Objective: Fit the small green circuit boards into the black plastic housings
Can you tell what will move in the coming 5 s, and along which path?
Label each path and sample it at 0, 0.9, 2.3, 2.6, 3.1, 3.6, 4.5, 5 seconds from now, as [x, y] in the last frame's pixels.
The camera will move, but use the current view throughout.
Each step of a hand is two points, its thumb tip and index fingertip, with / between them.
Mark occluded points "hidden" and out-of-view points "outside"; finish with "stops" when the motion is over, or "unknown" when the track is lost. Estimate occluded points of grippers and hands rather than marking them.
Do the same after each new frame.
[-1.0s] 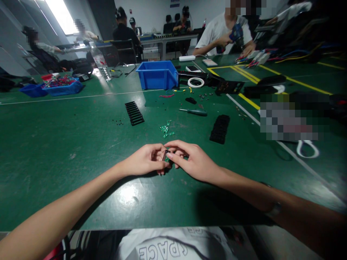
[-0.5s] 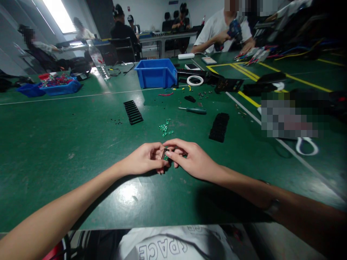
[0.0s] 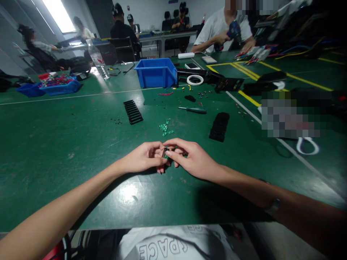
black plastic housing: [164, 152] [164, 152] [164, 152] [164, 152] [164, 152] [164, 152] [165, 146] [165, 146]
small green circuit board: [166, 157] [166, 156] [166, 156] [166, 156] [166, 156] [166, 156] [167, 148] [166, 148]
left hand: [170, 161]/[166, 158] [171, 160]/[166, 158] [171, 164]/[166, 157] [172, 165]/[167, 157] [173, 163]/[168, 157] [173, 162]/[168, 157] [169, 152]/[167, 145] [170, 153]/[167, 146]
right hand: [167, 154]/[162, 147] [167, 154]/[162, 147] [167, 154]/[162, 148] [167, 153]/[162, 148] [167, 153]/[162, 148] [167, 153]/[162, 148] [169, 144]/[167, 141] [170, 145]/[167, 143]

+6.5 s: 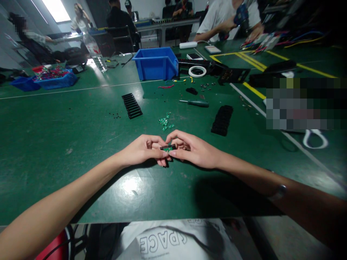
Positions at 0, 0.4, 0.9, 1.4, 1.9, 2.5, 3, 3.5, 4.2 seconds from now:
right hand: [171, 153]/[168, 147] [171, 153]/[167, 146] [172, 154]/[166, 147] [171, 156]/[158, 149] [172, 155]/[158, 148] [172, 155]/[158, 148] [172, 156]/[158, 149] [172, 156]/[159, 152] [171, 157]/[162, 153]

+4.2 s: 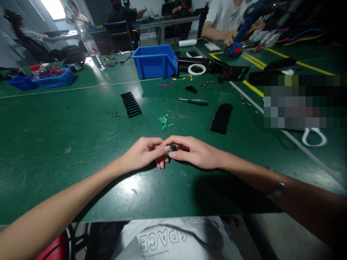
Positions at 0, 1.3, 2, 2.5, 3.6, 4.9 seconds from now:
left hand: [171, 148]/[170, 155] [169, 151]/[164, 160] [171, 149]/[164, 160] [170, 150]/[164, 160] [170, 150]/[164, 160] [173, 158]/[169, 159]
right hand: [170, 155]/[161, 152] [171, 155]/[159, 137] stops

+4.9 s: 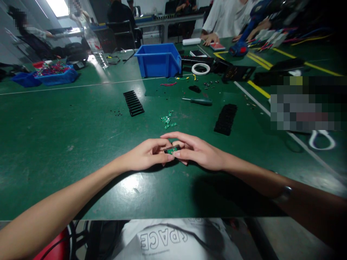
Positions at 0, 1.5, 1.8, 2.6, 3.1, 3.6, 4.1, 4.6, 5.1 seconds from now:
black plastic housing: [172, 149] [173, 146] [173, 146] [172, 147] [172, 145] [172, 146] [173, 146] [169, 131] [168, 137]
small green circuit board: [171, 151] [172, 147] [172, 147] [172, 148] [172, 148] [171, 148] [173, 147] [169, 134] [172, 141]
left hand: [176, 158]/[172, 158] [175, 153]/[172, 156] [175, 153]/[173, 155] [175, 155]/[173, 156] [174, 153]/[173, 154] [175, 153]/[172, 156] [172, 148]/[167, 156] [168, 135]/[168, 142] [173, 144]/[169, 145]
right hand: [174, 154]/[161, 139] [174, 151]/[161, 137] [173, 151]/[161, 137] [173, 153]/[161, 137] [172, 150]/[161, 136] [172, 151]/[161, 136] [173, 152]/[161, 135] [175, 136]/[174, 129] [172, 148]/[172, 139]

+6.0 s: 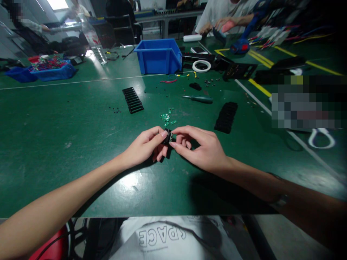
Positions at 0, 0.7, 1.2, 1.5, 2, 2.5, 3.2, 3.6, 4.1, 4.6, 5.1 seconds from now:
left hand: [168, 131]/[166, 141] [169, 133]/[166, 141] [172, 136]/[170, 142] [171, 136]/[170, 142] [172, 138]/[170, 143] [172, 140]/[172, 144] [173, 140]/[172, 144] [173, 140]/[172, 144] [171, 135]/[173, 143] stops

